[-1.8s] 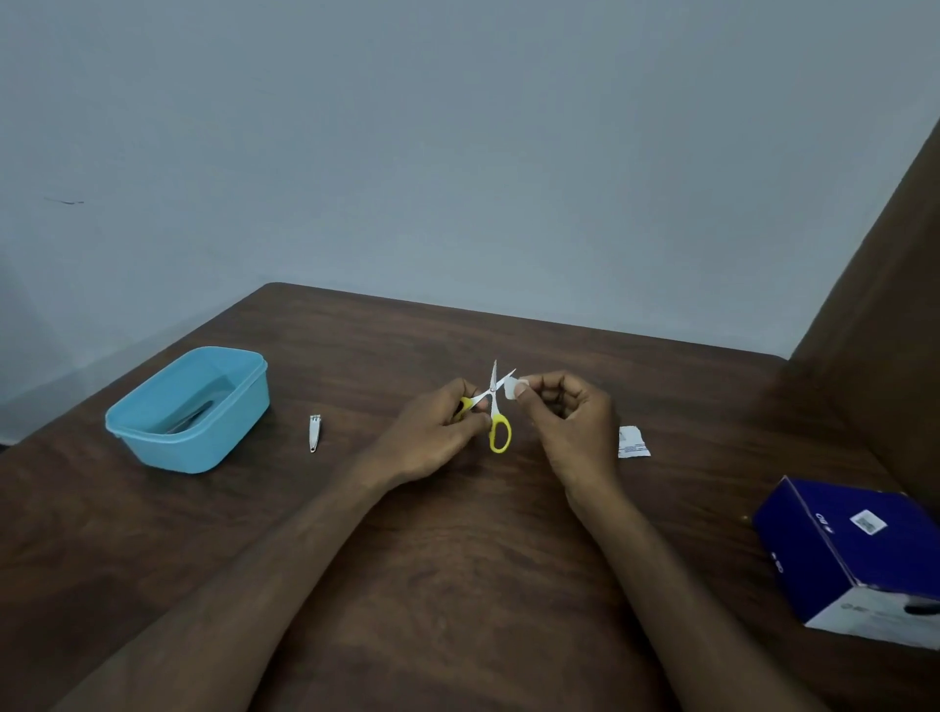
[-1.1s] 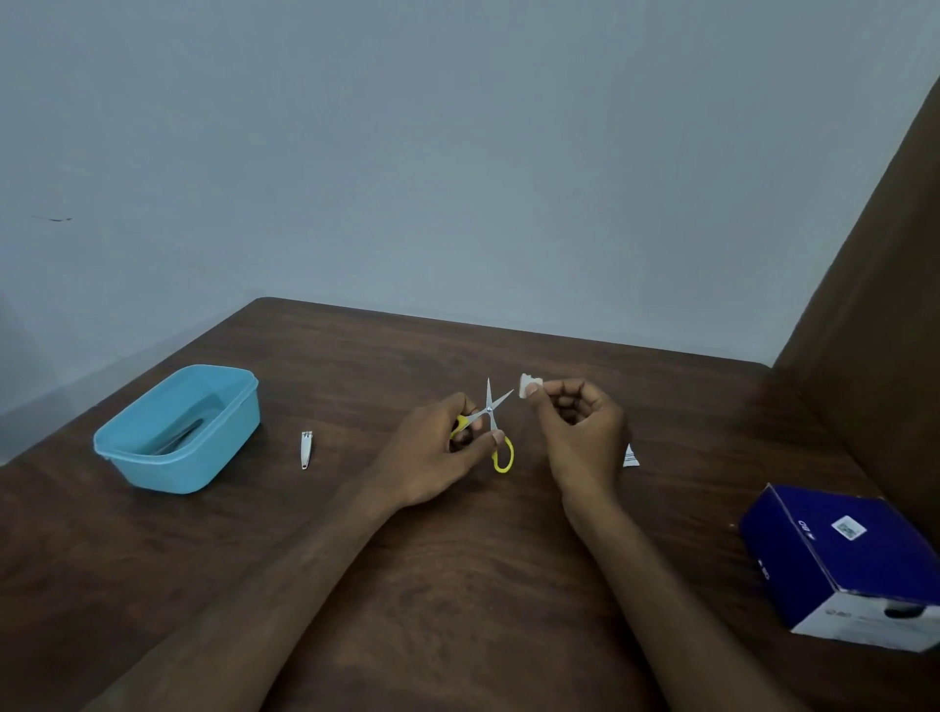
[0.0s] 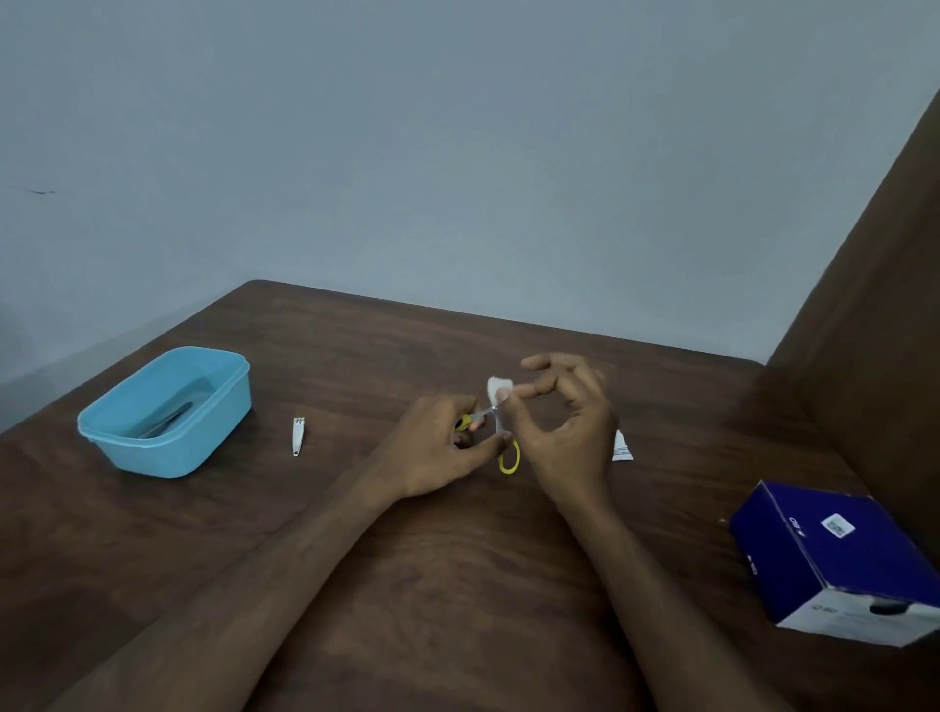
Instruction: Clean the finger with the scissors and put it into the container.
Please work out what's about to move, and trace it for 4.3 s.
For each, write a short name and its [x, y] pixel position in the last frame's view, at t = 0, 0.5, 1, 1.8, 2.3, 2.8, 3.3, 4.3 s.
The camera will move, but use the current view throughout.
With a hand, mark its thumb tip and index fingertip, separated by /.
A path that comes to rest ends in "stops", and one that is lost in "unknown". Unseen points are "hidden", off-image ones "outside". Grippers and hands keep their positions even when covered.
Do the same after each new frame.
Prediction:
small yellow-handled scissors: [496, 414] [499, 418] [486, 404] [488, 410] [482, 402] [481, 401] [483, 401] [500, 426]
small white wipe: [499, 388] [540, 368] [498, 390] [512, 364] [493, 384] [497, 400] [552, 374] [495, 402]
left hand: [504, 433]/[470, 440] [510, 442]/[464, 443] [501, 426]/[452, 435] [502, 433]/[456, 440] [500, 423]/[472, 445] [499, 422]/[462, 441] [501, 423]/[451, 432] [511, 442]/[461, 448]
right hand: [508, 387]/[523, 400] [548, 366]/[554, 365] [533, 379]/[505, 383] [550, 366]/[520, 361] [521, 377]/[503, 379] [504, 403]/[514, 380] [559, 384]/[572, 369] [497, 398]/[505, 398]

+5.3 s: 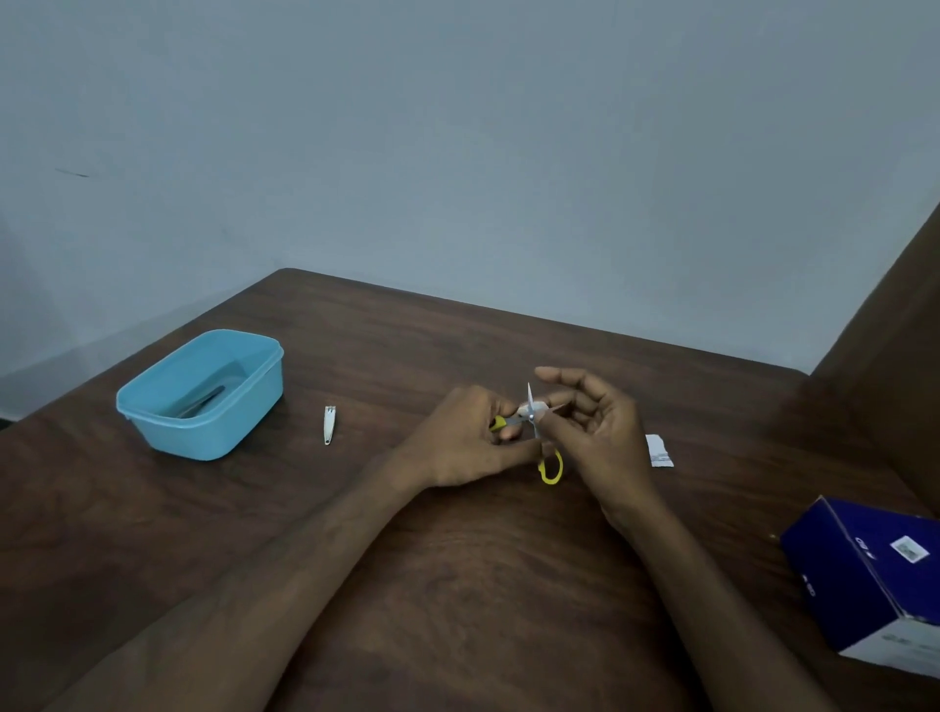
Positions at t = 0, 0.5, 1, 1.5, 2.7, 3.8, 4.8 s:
small yellow-handled scissors: [532, 420] [527, 408] [522, 400] [526, 402] [522, 403] [516, 407] [522, 423]
small white wipe: [535, 410] [560, 393] [577, 375] [540, 391] [533, 394] [521, 394] [527, 409]
left hand: [549, 446]/[489, 447] [545, 437]/[482, 436] [543, 424]/[477, 429] [543, 423]/[484, 428] [538, 421]/[480, 426] [540, 426]/[482, 431] [547, 443]/[493, 442]
right hand: [537, 410]/[541, 375] [567, 395]/[577, 375] [581, 379]/[595, 362] [539, 390]/[560, 384] [532, 394]/[554, 370] [525, 395]/[536, 391] [538, 403]/[537, 383]

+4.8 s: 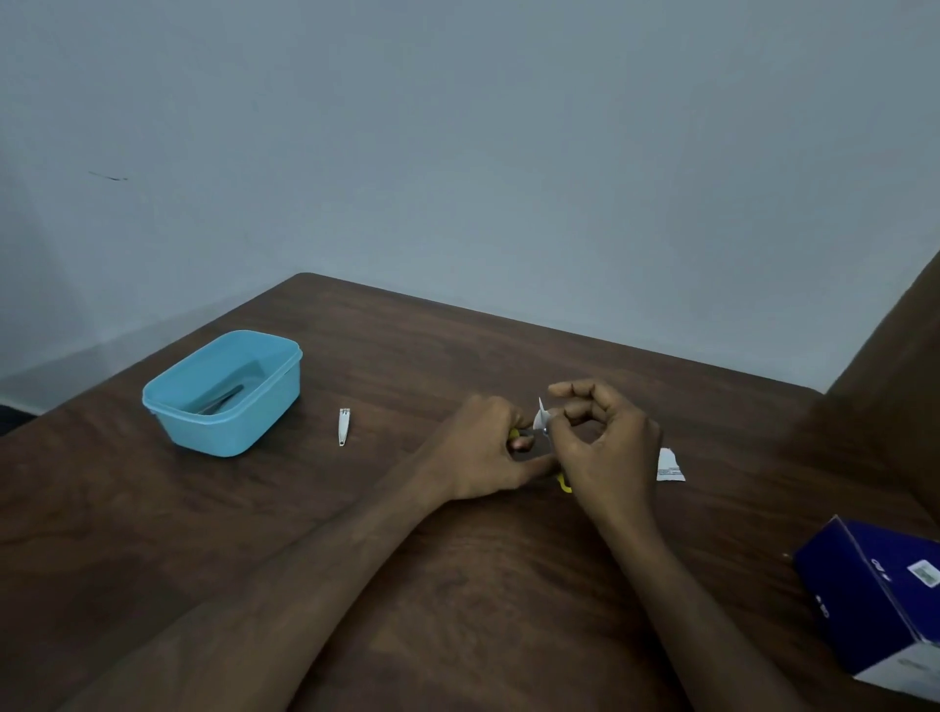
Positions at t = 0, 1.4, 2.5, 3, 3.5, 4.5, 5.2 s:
small yellow-handled scissors: [535, 433] [535, 411] [541, 432] [547, 437] [547, 434] [537, 415] [536, 418]
small white wipe: [540, 420] [563, 406] [535, 400] [547, 403] [555, 388] [549, 405] [560, 390]
left hand: [559, 454]/[506, 451] [561, 433]/[488, 433] [559, 459]/[495, 452] [566, 464]/[492, 449] [568, 466]/[494, 449] [559, 436]/[491, 433] [560, 440]/[491, 437]
right hand: [551, 414]/[551, 394] [572, 400]/[575, 393] [540, 398]/[547, 403] [565, 404]/[558, 394] [564, 398]/[570, 379] [555, 408]/[546, 406] [571, 397]/[564, 391]

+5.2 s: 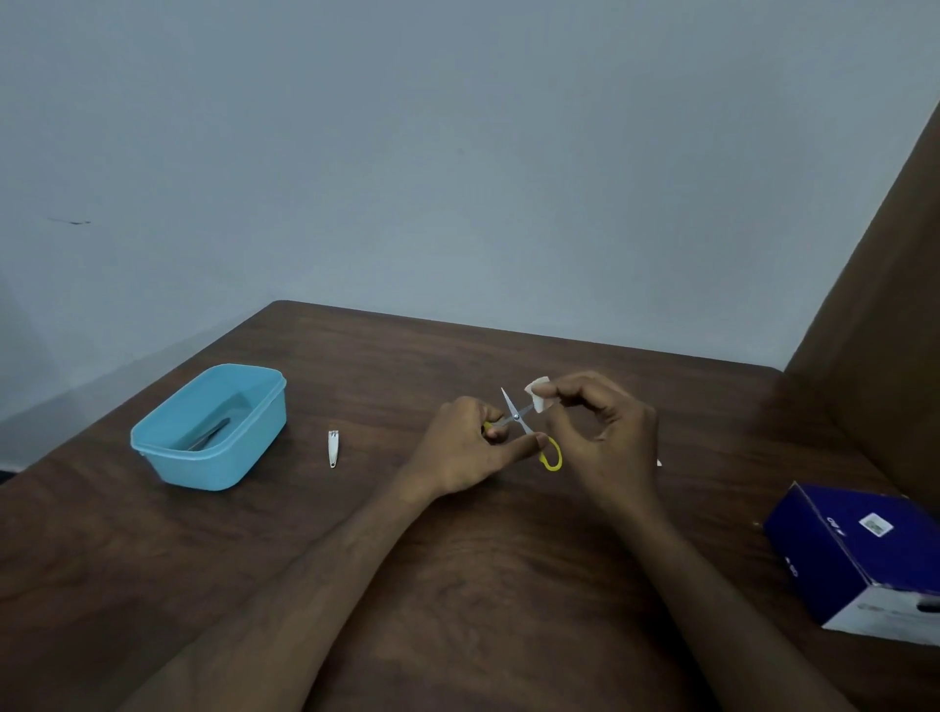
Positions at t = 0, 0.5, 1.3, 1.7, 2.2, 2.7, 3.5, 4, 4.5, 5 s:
small white wipe: [538, 392] [517, 415] [517, 390] [538, 409] [566, 387] [574, 378] [546, 392] [518, 415] [537, 415] [560, 393]
left hand: [543, 439]/[478, 443] [543, 455]/[486, 458] [554, 457]/[483, 460] [546, 440]/[473, 444] [540, 431]/[473, 441] [542, 441]/[481, 447] [553, 455]/[485, 455] [549, 457]/[485, 460] [542, 436]/[473, 443] [541, 430]/[474, 441]
right hand: [549, 397]/[541, 393] [518, 416]/[522, 412] [521, 392]/[522, 385] [542, 413]/[540, 397] [570, 389]/[578, 376] [572, 378]/[590, 375] [554, 394]/[556, 384] [529, 413]/[522, 395] [552, 417]/[556, 396] [572, 398]/[577, 386]

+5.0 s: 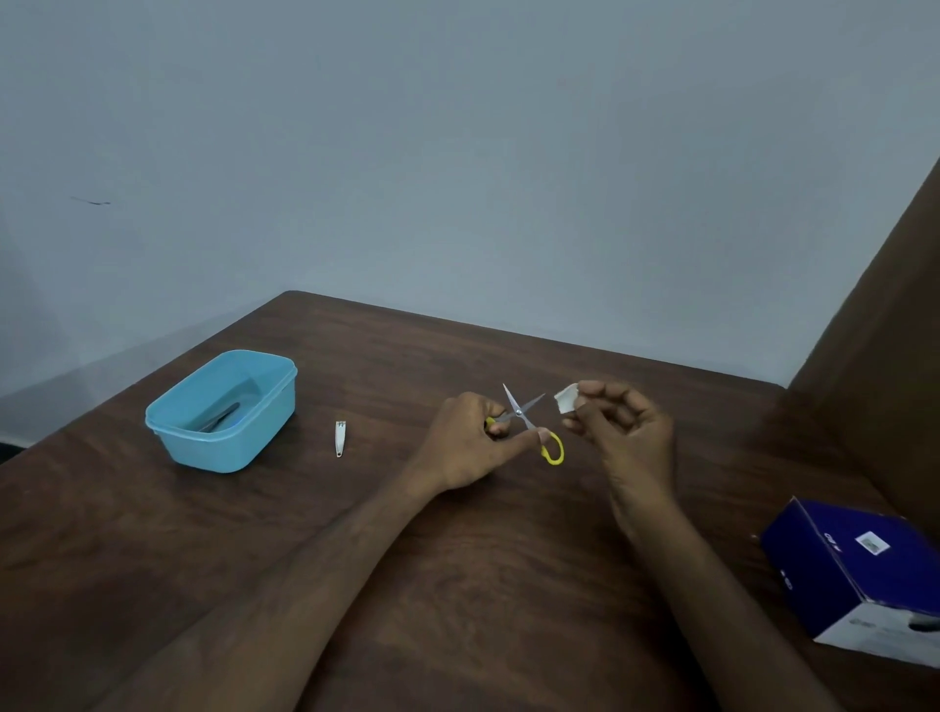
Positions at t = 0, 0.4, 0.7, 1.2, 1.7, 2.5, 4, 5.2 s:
small yellow-handled scissors: [520, 413] [522, 418] [525, 419] [524, 420] [520, 412] [523, 415] [547, 406] [533, 396]
small white wipe: [567, 398] [528, 426] [519, 418] [534, 405] [560, 397] [536, 409] [570, 388] [540, 406]
left hand: [547, 432]/[480, 439] [546, 446]/[485, 447] [544, 456]/[490, 449] [549, 453]/[490, 447] [550, 444]/[487, 439] [519, 452]/[510, 453] [516, 405]/[526, 436] [512, 399]/[518, 437]
right hand: [578, 403]/[584, 392] [534, 429]/[547, 416] [527, 423]/[559, 400] [542, 405]/[546, 404] [563, 403]/[569, 386] [528, 420]/[542, 414] [583, 390]/[584, 389] [542, 413]/[560, 399]

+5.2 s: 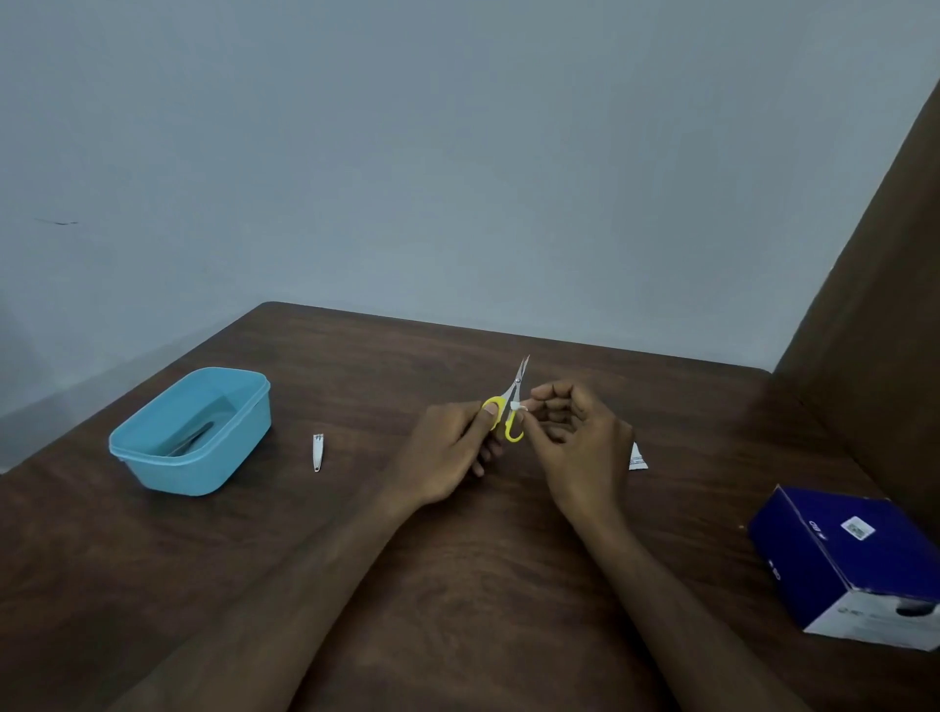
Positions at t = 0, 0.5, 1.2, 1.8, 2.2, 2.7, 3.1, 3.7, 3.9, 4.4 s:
small yellow-handled scissors: [511, 396] [518, 409] [504, 428] [511, 415] [507, 416] [499, 412] [500, 413] [516, 419] stops
small white wipe: [517, 407] [535, 388] [510, 415] [558, 407] [517, 412] [527, 403] [536, 400] [528, 404] [526, 403] [547, 389]
left hand: [489, 400]/[499, 439] [495, 409]/[501, 445] [493, 406]/[498, 444] [491, 420]/[507, 421] [487, 419]/[518, 413] [485, 418]/[502, 424] [483, 422]/[497, 424] [512, 441]/[506, 438] [513, 425]/[509, 434] [521, 446]/[499, 436]
right hand: [520, 413]/[536, 398] [546, 392]/[555, 388] [518, 424]/[522, 423] [573, 408]/[576, 401] [518, 416]/[520, 413] [524, 408]/[540, 392] [535, 406]/[537, 406] [529, 417]/[528, 398] [521, 407]/[525, 398] [541, 397]/[548, 389]

